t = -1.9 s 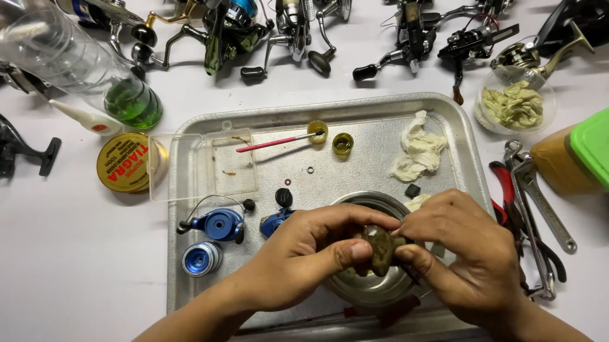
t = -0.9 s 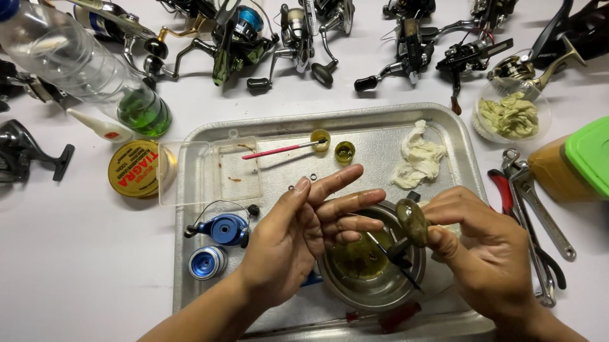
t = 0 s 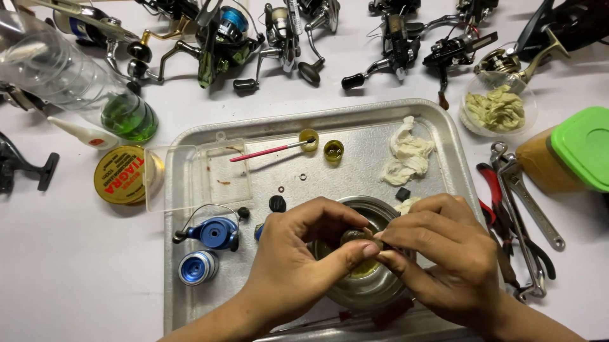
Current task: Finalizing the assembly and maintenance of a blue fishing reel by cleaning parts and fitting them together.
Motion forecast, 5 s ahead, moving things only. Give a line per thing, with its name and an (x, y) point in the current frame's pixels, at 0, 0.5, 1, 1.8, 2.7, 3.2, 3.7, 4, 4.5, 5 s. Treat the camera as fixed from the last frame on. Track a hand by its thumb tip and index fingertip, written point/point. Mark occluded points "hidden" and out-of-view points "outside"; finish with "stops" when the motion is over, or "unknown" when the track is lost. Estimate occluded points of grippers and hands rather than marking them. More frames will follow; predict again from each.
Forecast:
reel crank handle with olive knob: (362, 241) (405, 222) (524, 210) (500, 228) (387, 239) (392, 217) (372, 233) (373, 244) (381, 244) (378, 233)
crumpled stained white tissue: (406, 205) (406, 205) (406, 205) (403, 198) (378, 226) (370, 220) (368, 202) (368, 215) (385, 227) (356, 207)
left hand: (376, 247)/(367, 231) (344, 227)/(349, 197) (401, 237)/(416, 213) (414, 184)/(392, 206) (373, 234)/(384, 228) (375, 241)/(376, 195) (355, 214)/(377, 220) (360, 232)/(357, 224) (367, 235)/(368, 224) (361, 234)/(364, 190)
right hand: (380, 249)/(384, 240) (424, 229)/(418, 216) (544, 215)/(528, 195) (535, 229)/(513, 219) (393, 241)/(397, 230) (405, 234)/(407, 221) (393, 242)/(401, 233) (394, 255)/(400, 241) (395, 244)/(404, 236) (398, 247)/(400, 233)

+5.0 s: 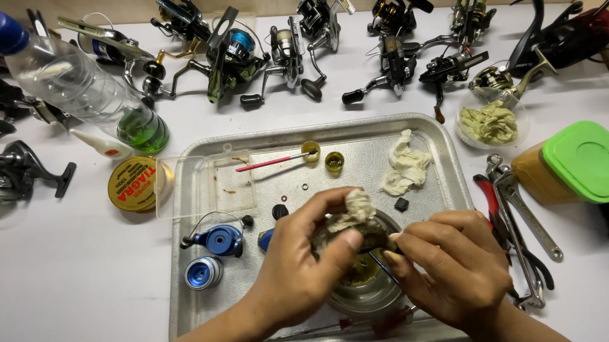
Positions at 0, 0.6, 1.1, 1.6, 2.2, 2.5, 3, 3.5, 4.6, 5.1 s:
reel crank handle with olive knob: (375, 238) (370, 245) (370, 241) (371, 241) (404, 232) (382, 246) (385, 253) (378, 232) (401, 259) (404, 250)
crumpled stained white tissue: (354, 213) (357, 232) (355, 232) (354, 236) (368, 247) (361, 234) (379, 231) (362, 227) (384, 235) (397, 259)
left hand: (358, 237)/(362, 198) (358, 253)/(365, 234) (355, 256)/(364, 230) (351, 256)/(366, 230) (335, 225)/(362, 213) (354, 227)/(363, 221) (363, 245)/(372, 231) (379, 258)/(355, 224) (391, 267)/(369, 254) (395, 271)/(377, 241)
right hand: (394, 252)/(396, 239) (389, 262)/(391, 244) (388, 253)/(392, 244) (390, 253)/(394, 245) (423, 238)/(424, 232) (402, 255)/(402, 251) (403, 257)/(406, 246) (396, 253)/(403, 240) (383, 274)/(406, 245) (411, 270)/(407, 233)

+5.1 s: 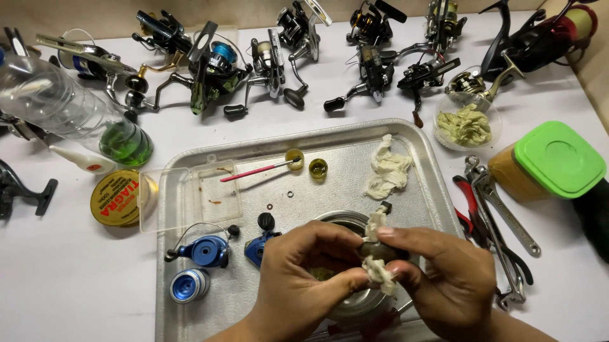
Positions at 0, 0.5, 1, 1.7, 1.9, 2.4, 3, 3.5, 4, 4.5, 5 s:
reel crank handle with olive knob: (383, 253) (389, 259) (389, 258) (388, 257) (388, 257) (364, 247) (375, 270) (369, 271) (370, 263) (374, 266) (376, 266)
crumpled stained white tissue: (378, 261) (375, 249) (373, 260) (371, 273) (369, 266) (348, 236) (351, 276) (353, 280) (360, 269) (364, 271) (365, 273)
left hand: (375, 274)/(358, 245) (367, 271)/(368, 241) (349, 271)/(359, 252) (347, 274)/(355, 265) (354, 272)/(360, 258) (347, 247)/(339, 236) (356, 272)/(350, 268) (338, 272)/(345, 273) (353, 271)/(351, 271) (356, 271)/(357, 273) (358, 278)/(360, 274)
right hand: (391, 271)/(387, 235) (376, 275)/(384, 234) (377, 272)/(384, 244) (370, 273)/(361, 234) (375, 273)/(371, 251) (387, 241)/(379, 224) (389, 275)/(396, 252) (386, 269)/(383, 262) (385, 257)/(378, 241) stops

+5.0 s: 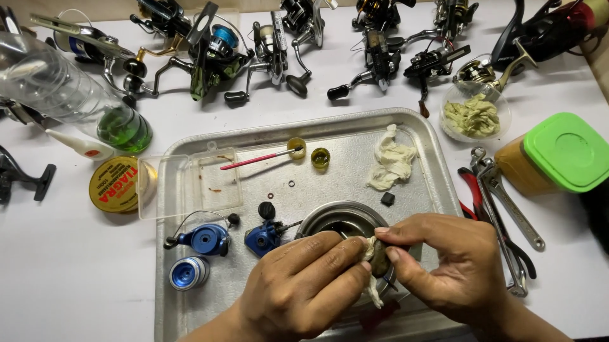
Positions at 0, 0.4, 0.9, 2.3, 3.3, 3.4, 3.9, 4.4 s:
reel crank handle with olive knob: (380, 258) (379, 260) (381, 260) (365, 241) (379, 220) (383, 215) (377, 218) (375, 225)
crumpled stained white tissue: (369, 266) (369, 267) (369, 268) (354, 216) (335, 206) (323, 197) (329, 209) (358, 220)
left hand: (362, 271)/(364, 267) (362, 267)/(362, 265) (366, 262)/(361, 262) (345, 233)/(326, 229) (316, 212)/(299, 213) (299, 200)/(279, 202) (313, 221)/(311, 206) (342, 250)/(349, 230)
right hand: (389, 247)/(383, 237) (387, 250)/(382, 238) (394, 245)/(379, 235) (400, 213)/(390, 196) (386, 245)/(385, 230) (392, 242)/(390, 232) (378, 246)/(379, 236) (364, 252)/(369, 232)

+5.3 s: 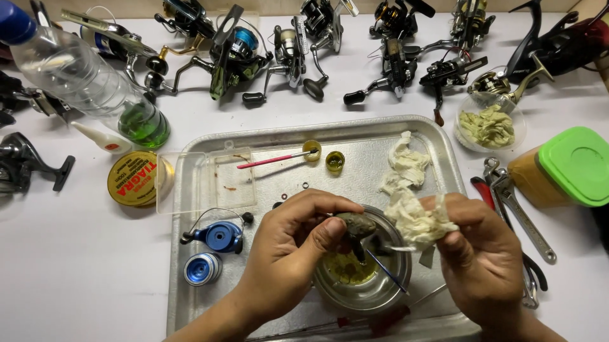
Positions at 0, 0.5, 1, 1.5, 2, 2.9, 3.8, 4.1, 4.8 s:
reel crank handle with olive knob: (358, 233) (379, 246) (375, 245) (371, 250) (378, 254) (380, 252) (384, 259) (382, 255) (374, 236)
crumpled stained white tissue: (419, 219) (394, 237) (396, 240) (435, 225) (420, 245) (412, 249) (407, 235) (401, 231) (415, 226)
left hand: (341, 221)/(359, 211) (370, 251)/(371, 230) (394, 276)/(380, 218) (392, 283)/(375, 228) (397, 289)/(385, 228) (364, 258)/(368, 234) (381, 274)/(372, 254) (376, 272)/(362, 254) (326, 209)/(335, 225)
right hand: (450, 238)/(438, 227) (379, 265)/(367, 259) (398, 249)/(401, 273) (451, 228)/(424, 222) (420, 253)/(417, 236) (408, 259)/(404, 247) (401, 252)/(397, 242) (394, 246)/(389, 236) (397, 243)/(399, 231)

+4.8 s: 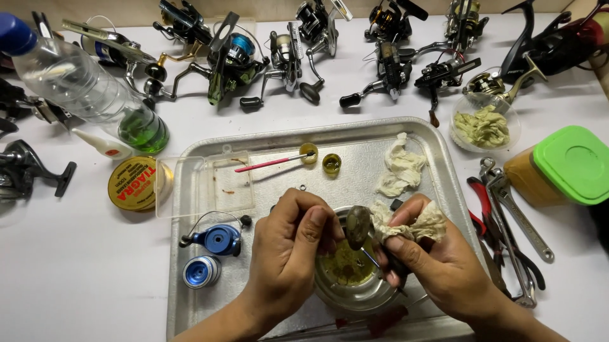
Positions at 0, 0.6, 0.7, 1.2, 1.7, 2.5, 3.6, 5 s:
reel crank handle with olive knob: (369, 236) (366, 234) (365, 234) (366, 227) (381, 220) (354, 227) (356, 228) (339, 228)
crumpled stained white tissue: (409, 225) (408, 225) (407, 226) (410, 231) (426, 237) (397, 246) (399, 247) (454, 223)
left hand: (320, 209)/(329, 225) (358, 249)/(356, 208) (356, 247)/(355, 211) (339, 228)/(340, 201) (332, 217)/(353, 229) (364, 253)/(363, 205) (363, 252)/(360, 202) (360, 235)/(367, 228)
right hand: (392, 243)/(394, 230) (393, 243)/(394, 230) (391, 243)/(394, 231) (392, 245)/(395, 233) (405, 249)/(415, 232) (387, 263)/(400, 242) (387, 265)/(401, 244) (433, 228)/(446, 220)

